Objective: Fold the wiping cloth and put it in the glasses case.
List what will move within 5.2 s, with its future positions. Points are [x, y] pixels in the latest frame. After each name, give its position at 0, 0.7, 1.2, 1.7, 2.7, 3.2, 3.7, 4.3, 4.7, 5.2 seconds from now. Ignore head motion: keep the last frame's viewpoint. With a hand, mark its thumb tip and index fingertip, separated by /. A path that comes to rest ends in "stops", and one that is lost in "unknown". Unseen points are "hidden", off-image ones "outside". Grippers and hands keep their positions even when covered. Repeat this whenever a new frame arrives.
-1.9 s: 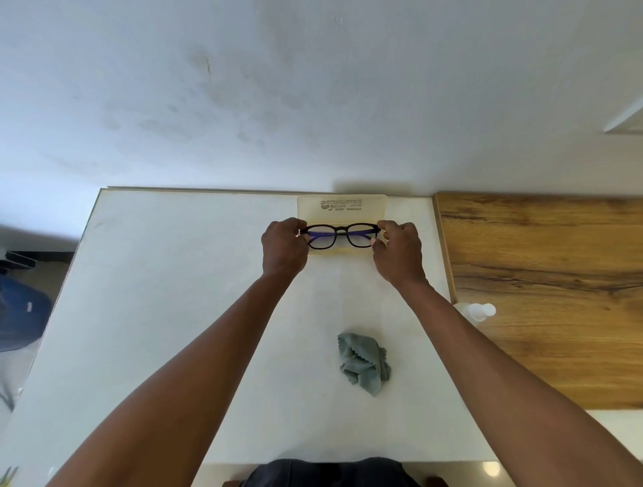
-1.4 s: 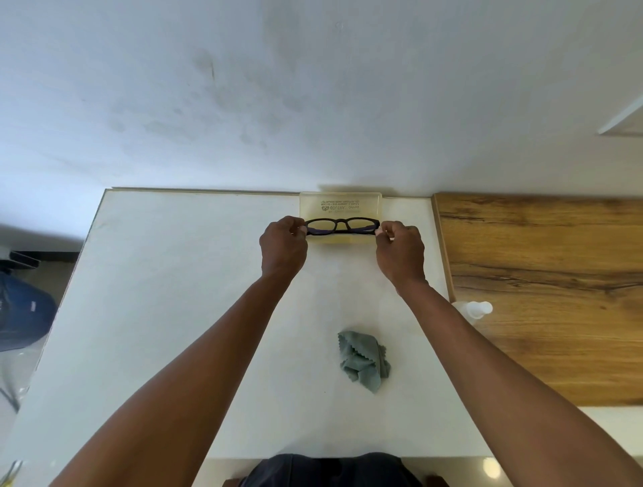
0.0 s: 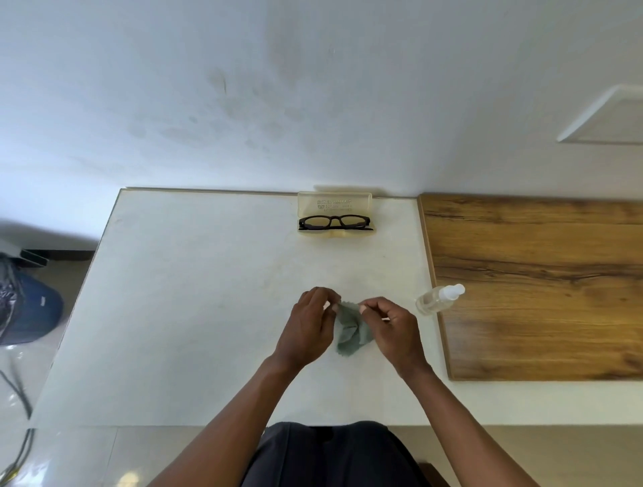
green wiping cloth: [351, 327] [328, 318] [339, 292] [311, 294] [319, 301] [320, 306] [319, 299] [320, 292] [322, 288] [321, 286]
left hand: [331, 304]/[335, 302] [305, 285]/[311, 288] [306, 294]/[320, 292] [286, 309]/[287, 301] [299, 336]/[298, 336] [297, 348]/[298, 338] [294, 334]/[295, 331] [288, 297]/[290, 297] [287, 270]/[286, 272] [286, 268]/[281, 271]
right hand: [364, 305]/[357, 307] [360, 301]/[351, 301] [357, 234]/[348, 228] [338, 305]/[341, 301] [358, 339]/[360, 344] [350, 345]/[351, 338] [354, 330]/[347, 325] [353, 292]/[361, 269] [350, 273]/[359, 256] [352, 272]/[359, 258]

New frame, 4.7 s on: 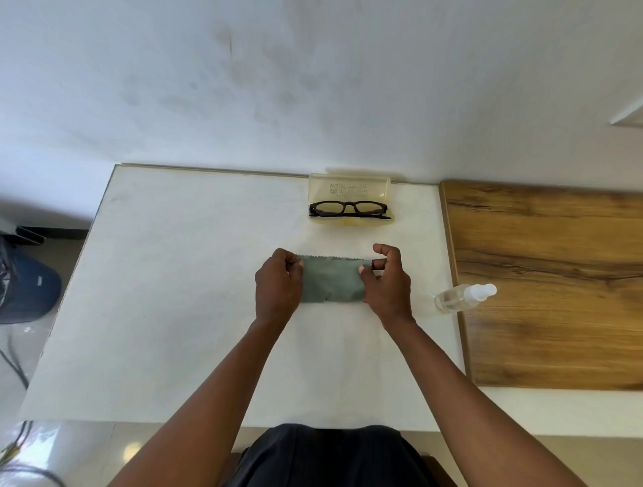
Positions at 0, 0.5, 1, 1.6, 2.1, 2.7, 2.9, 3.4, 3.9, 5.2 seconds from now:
left hand: [296, 260]/[294, 262] [294, 257]/[288, 261] [300, 297]/[298, 294] [274, 306]/[299, 309] [288, 298]/[294, 298] [297, 275]/[288, 271] [298, 275]/[287, 270] [303, 295]/[312, 290] [297, 291]/[305, 292] [300, 271]/[296, 282]
right hand: [364, 265]/[373, 246] [366, 264]/[374, 249] [363, 298]/[356, 292] [375, 312]/[360, 312] [366, 298]/[358, 296] [367, 289]/[365, 285] [369, 288]/[367, 283] [357, 303]/[352, 301] [362, 297]/[355, 297] [365, 276]/[363, 261]

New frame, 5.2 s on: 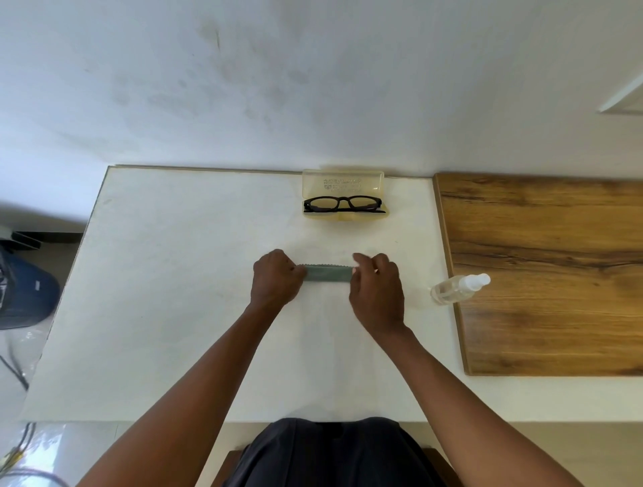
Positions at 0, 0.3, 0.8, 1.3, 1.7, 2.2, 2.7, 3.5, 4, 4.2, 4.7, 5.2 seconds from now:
green wiping cloth: [328, 273] [332, 274] [339, 272] [339, 274] [343, 273] [340, 243] [343, 188] [345, 209] stops
left hand: [296, 267]/[292, 278] [306, 264]/[293, 259] [326, 232]/[330, 250] [328, 266]/[314, 282] [335, 272]/[327, 276] [330, 238]/[321, 235] [330, 188]/[323, 182] [329, 207]/[332, 203] [329, 207]/[327, 205] [329, 204]/[326, 204] [315, 196]/[317, 204] [296, 215]/[301, 207]
right hand: [361, 270]/[358, 255] [344, 305]/[329, 276] [343, 254]/[348, 253] [354, 268]/[358, 260] [353, 266]/[358, 262] [348, 241]/[350, 236] [355, 184]/[357, 181] [362, 202]/[357, 201] [362, 205]/[361, 203] [364, 200]/[364, 199] [365, 171]/[365, 167] [374, 179]/[370, 175]

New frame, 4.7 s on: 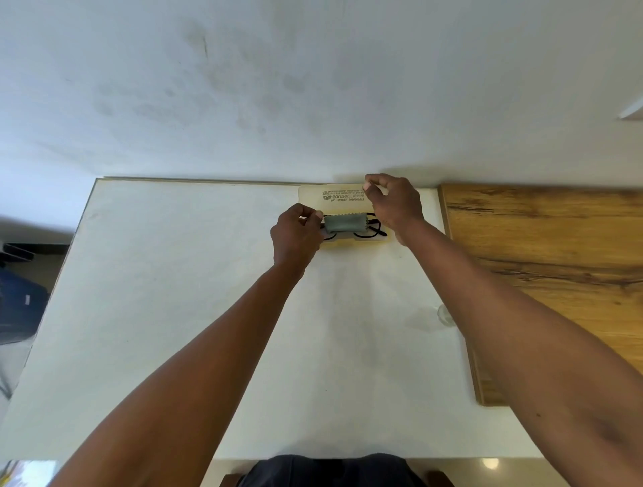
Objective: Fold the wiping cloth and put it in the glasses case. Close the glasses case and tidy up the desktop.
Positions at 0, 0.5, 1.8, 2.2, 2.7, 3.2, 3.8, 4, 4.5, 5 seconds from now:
black-framed glasses: [348, 230] [348, 230] hidden hidden hidden hidden [343, 233] [343, 234] [338, 280] [338, 290]
translucent yellow glasses case: [344, 213] [341, 216] [337, 226] [343, 226] [343, 229] [342, 230] [344, 234] [344, 235] [338, 282] [338, 292]
left hand: [313, 209]/[315, 218] [293, 230]/[298, 220] [300, 241]/[314, 211] [315, 243]/[321, 213] [315, 247]/[322, 218] [316, 247]/[323, 221] [325, 235]/[297, 217] [321, 237]/[298, 225] [315, 284]/[286, 271] [315, 294]/[286, 281]
right hand: [367, 182]/[366, 178] [376, 191]/[372, 187] [369, 247]/[363, 213] [371, 243]/[365, 212] [371, 237]/[367, 213] [368, 242]/[368, 216] [358, 231]/[387, 220] [362, 231]/[379, 233] [366, 274]/[378, 273] [368, 283]/[386, 274]

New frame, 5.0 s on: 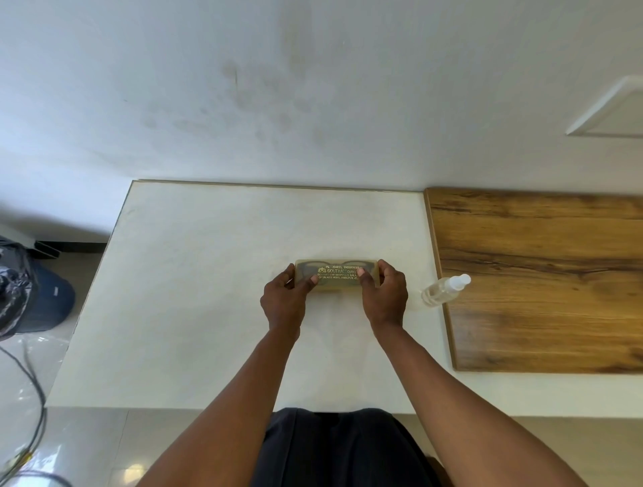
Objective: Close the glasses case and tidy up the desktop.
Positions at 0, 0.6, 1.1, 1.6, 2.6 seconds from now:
small clear spray bottle: [444, 290] [444, 290] [448, 290] [433, 275] [396, 268]
left hand: [317, 276]/[292, 267] [338, 294]/[335, 317] [434, 296]/[434, 272] [418, 282]/[416, 260] [386, 276]/[381, 255]
right hand: [362, 268]/[378, 262] [401, 304]/[394, 313] [456, 300]/[460, 290] [431, 284]/[437, 267] [400, 275]/[404, 256]

